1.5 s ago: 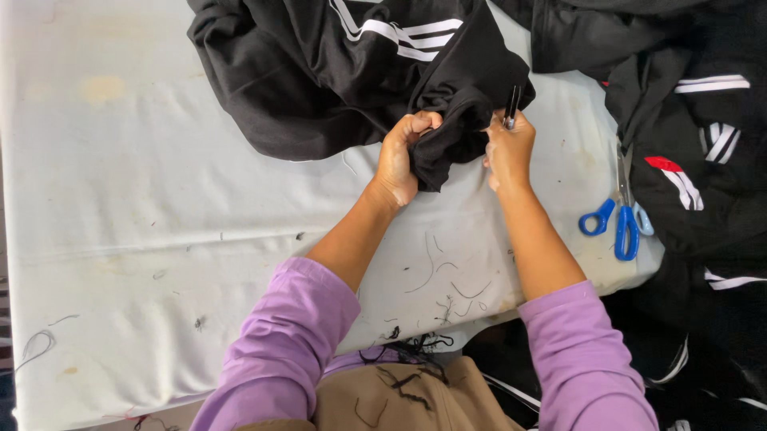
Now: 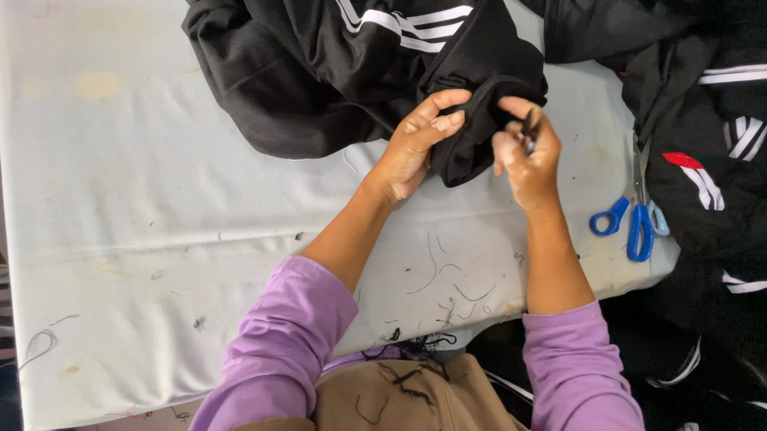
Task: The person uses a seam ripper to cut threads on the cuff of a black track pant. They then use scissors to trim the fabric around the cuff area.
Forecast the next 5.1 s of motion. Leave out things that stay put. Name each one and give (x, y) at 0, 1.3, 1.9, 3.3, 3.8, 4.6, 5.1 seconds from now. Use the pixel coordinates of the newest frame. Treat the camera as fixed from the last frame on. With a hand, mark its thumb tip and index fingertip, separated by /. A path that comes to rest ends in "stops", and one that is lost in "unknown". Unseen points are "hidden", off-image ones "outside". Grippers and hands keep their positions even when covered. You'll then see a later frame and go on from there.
small thread snips: (529, 129) (538, 116) (555, 115) (550, 111) (547, 112) (538, 117) (535, 117)
left hand: (459, 119)/(465, 96) (477, 148)/(480, 122) (477, 145)/(490, 116) (485, 170)/(491, 126) (480, 172)/(490, 124) (480, 158)/(494, 120) (467, 155)/(494, 111)
right hand: (499, 133)/(502, 108) (519, 104)/(528, 98) (541, 103)/(538, 100) (529, 110)/(534, 93) (527, 106)/(529, 99) (515, 112)/(511, 129) (512, 115)/(508, 129)

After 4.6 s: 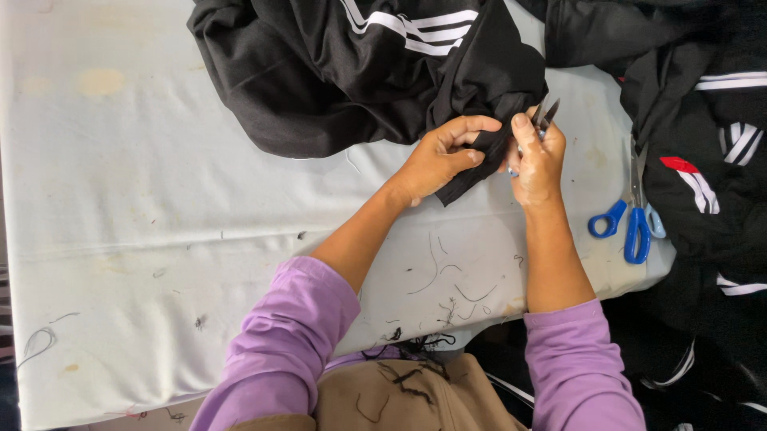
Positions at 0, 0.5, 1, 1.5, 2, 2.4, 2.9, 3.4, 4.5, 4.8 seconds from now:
black track pants with white stripes: (367, 75) (367, 74) (366, 65) (372, 62) stops
small thread snips: (542, 120) (538, 119) (525, 116) (581, 129) (577, 116) (554, 130) (551, 144) (543, 136) (506, 157) (502, 160)
left hand: (484, 159)/(499, 122) (472, 156)/(500, 112) (453, 138)/(471, 107) (463, 169)/(486, 152) (465, 135)/(463, 136) (415, 97)/(410, 112) (437, 105)/(441, 117) (455, 125)/(449, 131) (437, 96)/(437, 102) (427, 103)/(427, 64)
right hand: (519, 115)/(514, 131) (516, 117)/(511, 131) (493, 130)/(506, 112) (571, 119)/(570, 121) (544, 116)/(544, 117) (532, 129)/(529, 154) (530, 143)/(513, 163) (520, 137)/(512, 159) (479, 175)/(491, 174) (478, 172)/(484, 178)

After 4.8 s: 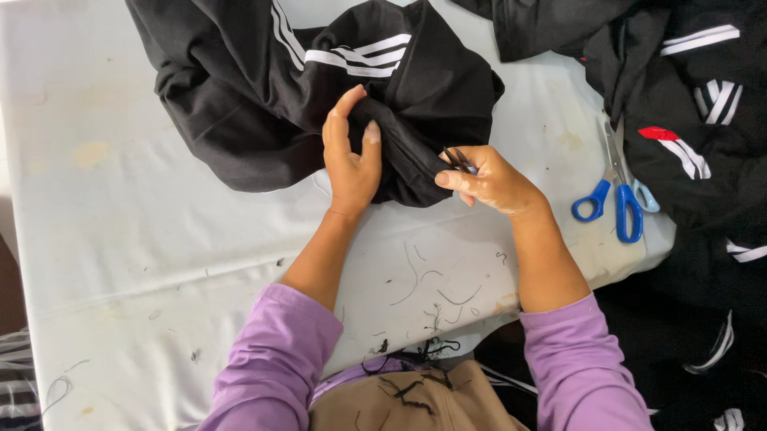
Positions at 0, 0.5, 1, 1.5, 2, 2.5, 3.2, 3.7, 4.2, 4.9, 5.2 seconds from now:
small thread snips: (460, 163) (459, 157) (493, 123) (460, 141) (455, 158) (461, 163) (487, 135) (505, 117) (491, 135) (463, 144) (462, 158)
left hand: (369, 123)/(357, 89) (405, 134)/(405, 123) (395, 125)/(370, 92) (418, 143)/(410, 145) (381, 126)/(379, 135) (373, 124)/(384, 103) (438, 172)/(465, 117) (359, 230)/(356, 206) (465, 176)/(448, 161) (374, 129)/(370, 136) (374, 125)/(377, 137)
right hand: (439, 177)/(446, 182) (434, 170)/(437, 171) (468, 130)/(463, 131) (434, 149)/(443, 156) (430, 173)/(438, 176) (436, 176)/(441, 177) (496, 239)/(499, 234) (477, 131)/(479, 131) (464, 145)/(463, 142) (471, 139)/(467, 181) (455, 149)/(444, 161)

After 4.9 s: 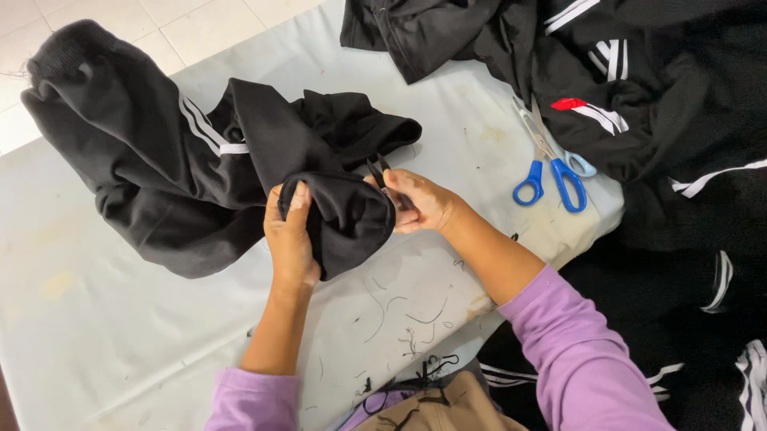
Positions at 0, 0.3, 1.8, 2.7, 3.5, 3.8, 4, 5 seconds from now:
black track pants with white stripes: (225, 174) (222, 173) (228, 178) (221, 191) (215, 199) (222, 197) (236, 190) (221, 195)
small thread snips: (382, 177) (390, 187) (405, 185) (433, 145) stops
dark blue-handled scissors: (548, 164) (548, 164) (548, 164) (548, 164) (535, 185) (547, 225) (547, 240) (480, 255)
left hand: (298, 189)/(297, 196) (294, 187)/(302, 195) (299, 176)/(363, 168) (355, 205)/(359, 181) (304, 205)/(345, 202) (320, 204)/(356, 204) (338, 207)/(359, 202) (319, 204)/(347, 195)
right hand: (384, 172)/(394, 209) (377, 183)/(372, 196) (382, 167)/(387, 166) (467, 207)/(472, 193) (540, 220)/(562, 202) (553, 265)/(575, 252) (547, 286)/(567, 273) (465, 294)/(493, 276)

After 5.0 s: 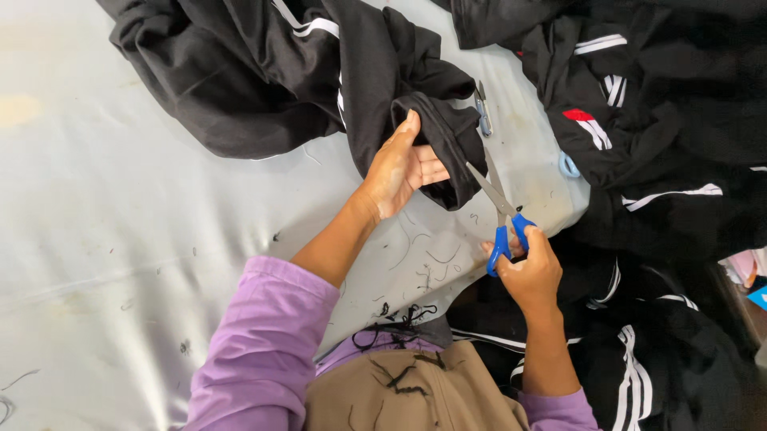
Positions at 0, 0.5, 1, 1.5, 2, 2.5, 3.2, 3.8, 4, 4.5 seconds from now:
left hand: (418, 113)/(436, 116) (416, 113)/(432, 114) (440, 127)/(454, 125) (450, 140)/(461, 131) (446, 148)/(457, 140) (457, 146)/(468, 137) (454, 157)/(462, 148) (455, 165)/(464, 149) (453, 168)/(463, 151) (449, 176)/(463, 160)
right hand: (485, 244)/(515, 231) (486, 246)/(516, 234) (487, 240)/(512, 235) (482, 241)/(510, 240) (480, 238)/(509, 242) (493, 237)/(517, 252) (481, 244)/(511, 241) (474, 242)/(505, 242) (473, 241)/(504, 241) (485, 246)/(511, 253)

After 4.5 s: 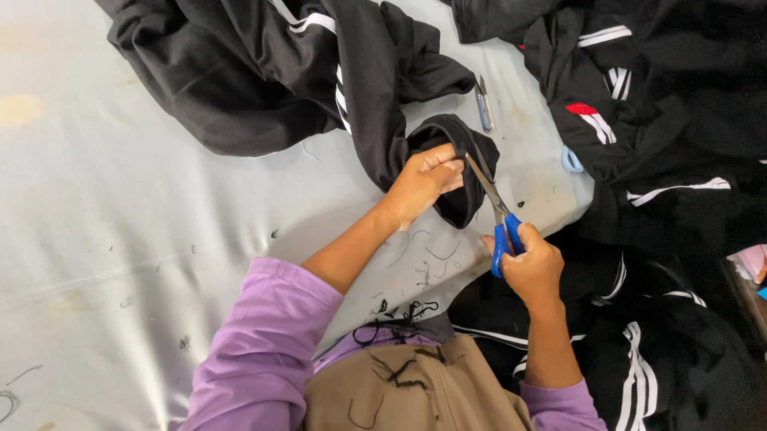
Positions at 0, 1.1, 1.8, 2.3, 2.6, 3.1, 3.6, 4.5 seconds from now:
left hand: (450, 171)/(464, 154) (459, 169)/(476, 148) (462, 173)/(477, 160) (466, 167)/(472, 141) (463, 182)/(467, 156) (463, 176)/(464, 150) (472, 168)/(469, 140) (463, 187)/(461, 174)
right hand: (487, 242)/(513, 248) (479, 241)/(508, 250) (478, 242)/(507, 251) (481, 240)/(509, 249) (477, 238)/(507, 242) (470, 240)/(503, 243) (485, 242)/(508, 256) (502, 248)/(509, 254)

